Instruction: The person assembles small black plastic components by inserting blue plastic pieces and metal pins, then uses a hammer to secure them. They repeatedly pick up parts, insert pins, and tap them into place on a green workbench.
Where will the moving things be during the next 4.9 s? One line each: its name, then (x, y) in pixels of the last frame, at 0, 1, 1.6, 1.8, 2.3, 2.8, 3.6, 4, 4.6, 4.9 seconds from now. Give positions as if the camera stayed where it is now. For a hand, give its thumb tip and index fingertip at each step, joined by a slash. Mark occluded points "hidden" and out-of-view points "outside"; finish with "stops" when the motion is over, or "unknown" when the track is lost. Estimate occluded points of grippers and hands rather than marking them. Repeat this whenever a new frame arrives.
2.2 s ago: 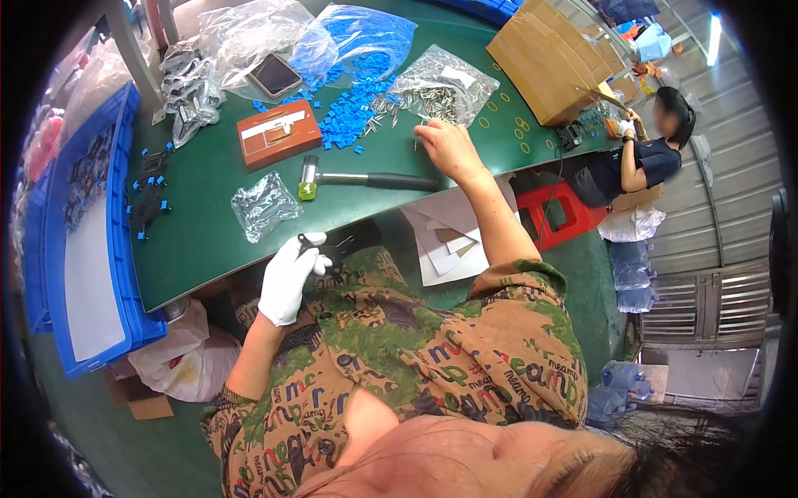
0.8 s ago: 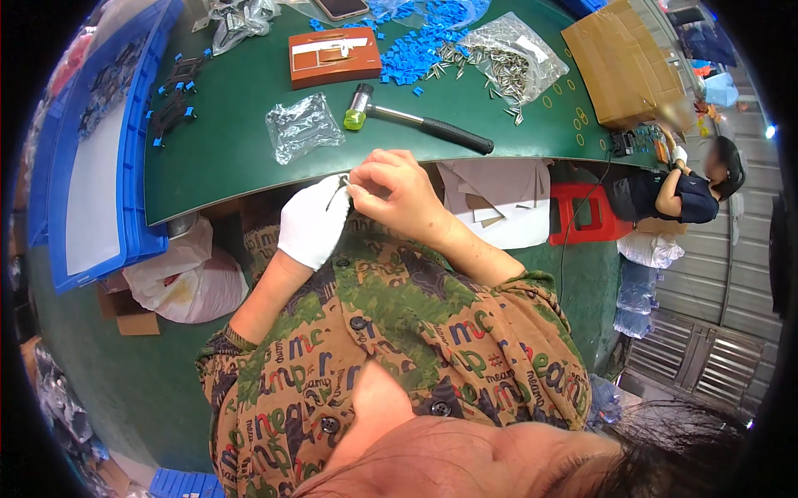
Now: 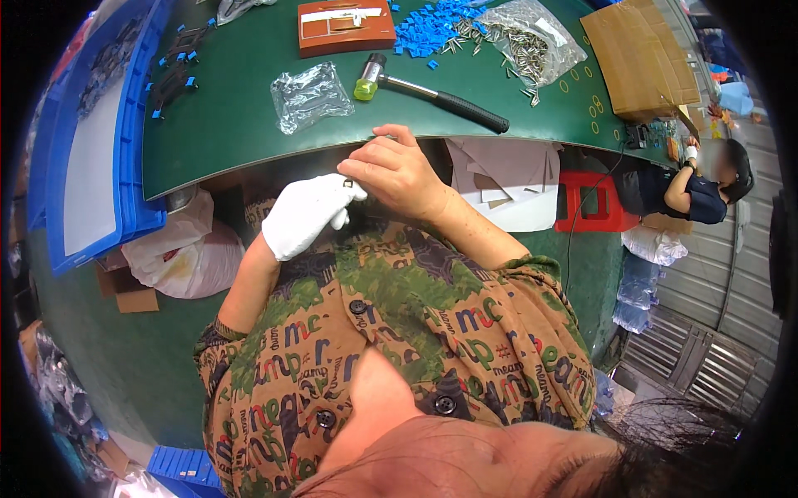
black plastic four-armed bracket: (354, 205) (354, 215) (351, 216) (345, 221) (352, 221) (355, 224) (357, 223) (356, 221) (356, 222) (362, 223)
small blue plastic piece: (433, 65) (433, 65) (433, 65) (433, 65) hidden hidden hidden hidden hidden (366, 184)
left hand: (347, 193)/(359, 199) (347, 200)/(358, 209) (342, 199)/(351, 210) (342, 199)/(350, 211) (348, 198)/(355, 209) (352, 199)/(357, 211) (354, 196)/(360, 210) (355, 198)/(359, 211) (357, 200)/(359, 213) (362, 203)/(363, 216)
right hand: (357, 177)/(344, 170) (352, 183)/(340, 179) (348, 186)/(338, 182) (380, 151)/(371, 142) (421, 58)/(443, 66) (439, 74)/(442, 71) (437, 74)/(454, 74) (436, 77)/(455, 78) (426, 82)/(440, 85) (378, 187)/(388, 182)

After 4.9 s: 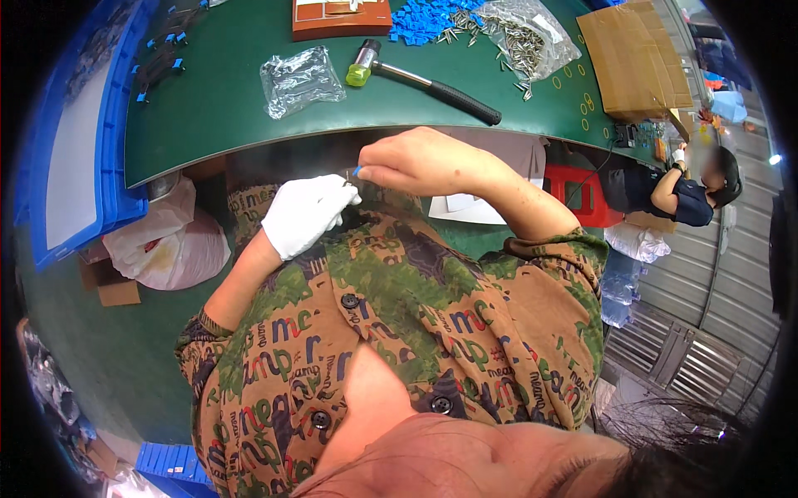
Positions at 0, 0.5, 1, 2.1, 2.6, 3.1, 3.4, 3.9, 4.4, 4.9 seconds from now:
black plastic four-armed bracket: (349, 212) (352, 215) (350, 222) (332, 184) (346, 170) (343, 177) (340, 181) (337, 188) (338, 201) (337, 217)
small blue plastic piece: (355, 172) (351, 181) (352, 194) (308, 179) hidden hidden hidden hidden hidden hidden
small metal pin: hidden hidden hidden hidden (410, 76) (341, 155) (334, 159) (322, 165) (323, 175) (324, 192)
left hand: (350, 191)/(350, 204) (355, 195)/(353, 204) (356, 205)/(355, 218) (308, 160)/(334, 180) (336, 187)/(337, 165) (339, 174)/(339, 170) (336, 175)/(335, 168) (324, 176)/(335, 174) (324, 185)/(331, 192) (327, 200)/(338, 206)
right hand: (368, 175)/(377, 170) (363, 186)/(375, 181) (361, 203)/(377, 206) (450, 49)/(448, 44) (417, 81)/(418, 72) (351, 167)/(354, 156) (339, 174)/(342, 163) (347, 167)/(327, 154) (336, 170)/(323, 162) (331, 190)/(323, 182)

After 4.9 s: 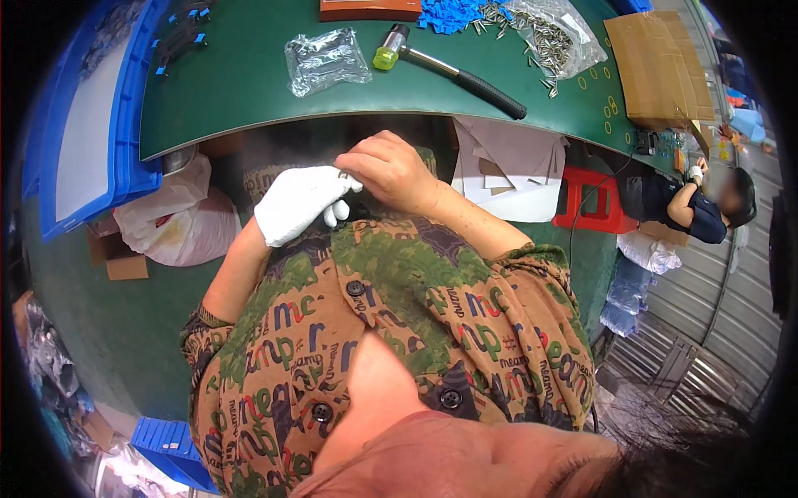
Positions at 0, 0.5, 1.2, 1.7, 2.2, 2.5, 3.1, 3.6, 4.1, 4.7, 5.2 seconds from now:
black plastic four-armed bracket: (354, 200) (346, 197) (348, 198) (352, 199) (358, 206) (360, 205) (363, 214) (316, 198) (251, 147) (321, 138) (340, 133)
small blue plastic piece: hidden hidden hidden hidden hidden hidden hidden hidden hidden (289, 176) (304, 163)
small blue plastic piece: hidden hidden (440, 41) (412, 76) (378, 124) (358, 172) (362, 187) (308, 187) (254, 188) (354, 168) (367, 172)
left hand: (345, 183)/(356, 190) (345, 179)/(351, 192) (348, 179)/(355, 190) (352, 179)/(359, 190) (354, 185)/(361, 195) (357, 184)/(361, 197) (364, 198)/(360, 209) (309, 177)/(327, 170) (234, 141)/(242, 113) (299, 152)/(313, 93) (317, 130)/(338, 98)
right hand: (350, 172)/(343, 164) (403, 116)/(398, 100) (454, 40)/(440, 34) (437, 44)/(445, 39) (392, 125)/(393, 117) (368, 175)/(371, 171) (368, 190)/(381, 187) (382, 106)/(381, 101) (445, 43)/(441, 40) (486, 58)/(486, 56) (529, 99)/(530, 90)

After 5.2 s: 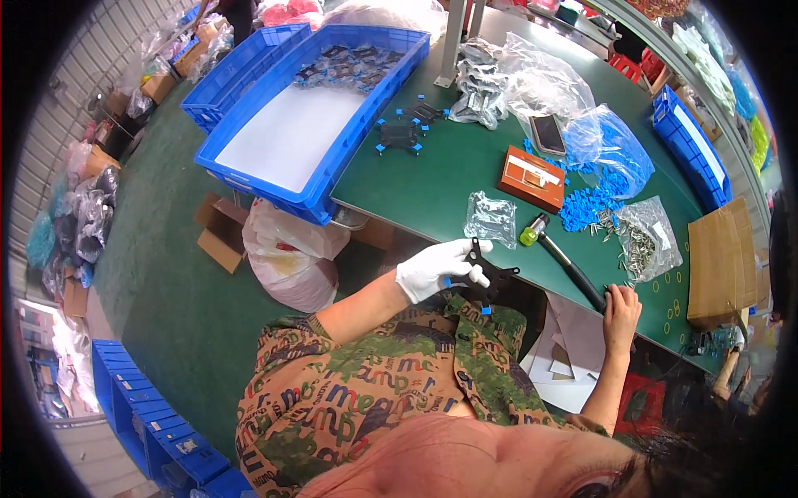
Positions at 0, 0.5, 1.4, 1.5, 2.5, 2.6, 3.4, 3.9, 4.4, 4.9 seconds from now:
black plastic four-armed bracket: (481, 275) (473, 266) (493, 293) (492, 289) (475, 288) (475, 289) (469, 290) (463, 295) (456, 302) (455, 309)
small blue plastic piece: (486, 310) (475, 300) (479, 317) (473, 316) (458, 309) (458, 310) (451, 309) (441, 313) (433, 328) (431, 326)
small metal pin: hidden hidden (550, 261) (505, 271) (483, 266) (482, 267) (475, 268) (471, 272) (463, 276) (458, 286)
left hand: (470, 265)/(488, 250) (464, 241)/(480, 242) (491, 274)/(491, 278) (490, 272)/(488, 275) (476, 276)/(477, 267) (477, 277)/(478, 267) (473, 275)/(470, 268) (464, 283)/(460, 282) (459, 286)/(465, 290) (456, 293)/(457, 301)
right hand: (611, 295)/(613, 287) (603, 317)/(612, 299) (551, 269)/(557, 261) (513, 276)/(519, 268) (483, 276)/(491, 269) (481, 276)/(489, 269) (478, 276)/(483, 269) (468, 279)/(472, 270) (472, 278)/(470, 264) (464, 286)/(463, 277)

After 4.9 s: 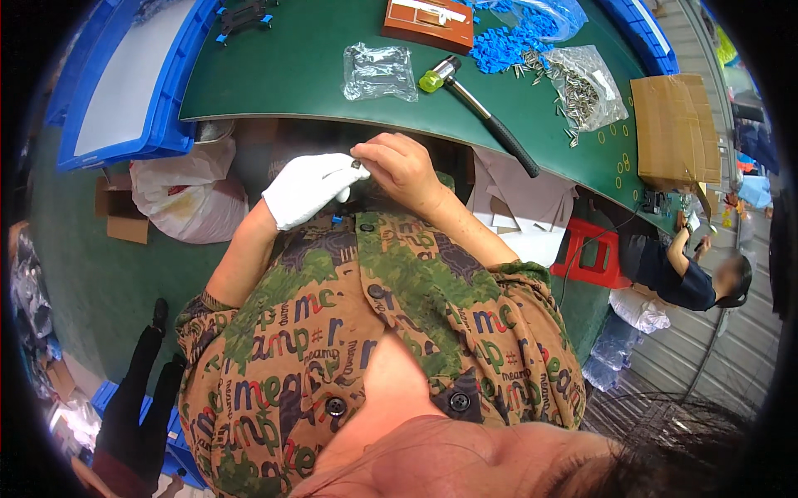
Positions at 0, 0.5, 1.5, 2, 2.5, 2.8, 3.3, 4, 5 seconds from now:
left hand: (354, 173)/(360, 180) (356, 180)/(362, 190) (353, 192)/(363, 189) (366, 171)/(369, 186) (366, 169)/(367, 187) (369, 174)/(369, 192) (379, 178)/(374, 197) stops
right hand: (363, 161)/(358, 152) (360, 168)/(360, 161) (359, 171)/(357, 162) (373, 162)/(366, 157) (374, 162)/(367, 155) (377, 166)/(370, 156) (522, 70)/(523, 61) (511, 55)/(513, 52) (516, 64)/(526, 55)

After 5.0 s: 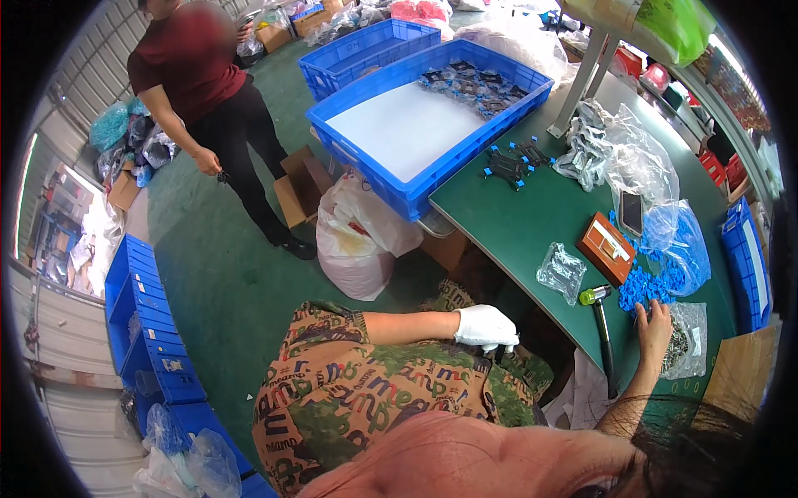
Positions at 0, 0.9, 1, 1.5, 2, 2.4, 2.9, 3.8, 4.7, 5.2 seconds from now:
right hand: (643, 307)/(653, 302) (639, 308)/(643, 307) (639, 307)/(642, 306) (634, 304)/(639, 302) (633, 303)/(642, 297) (634, 304)/(640, 300) (650, 278)/(659, 266) (641, 275)/(648, 273) (636, 286)/(642, 286) (638, 286)/(644, 287)

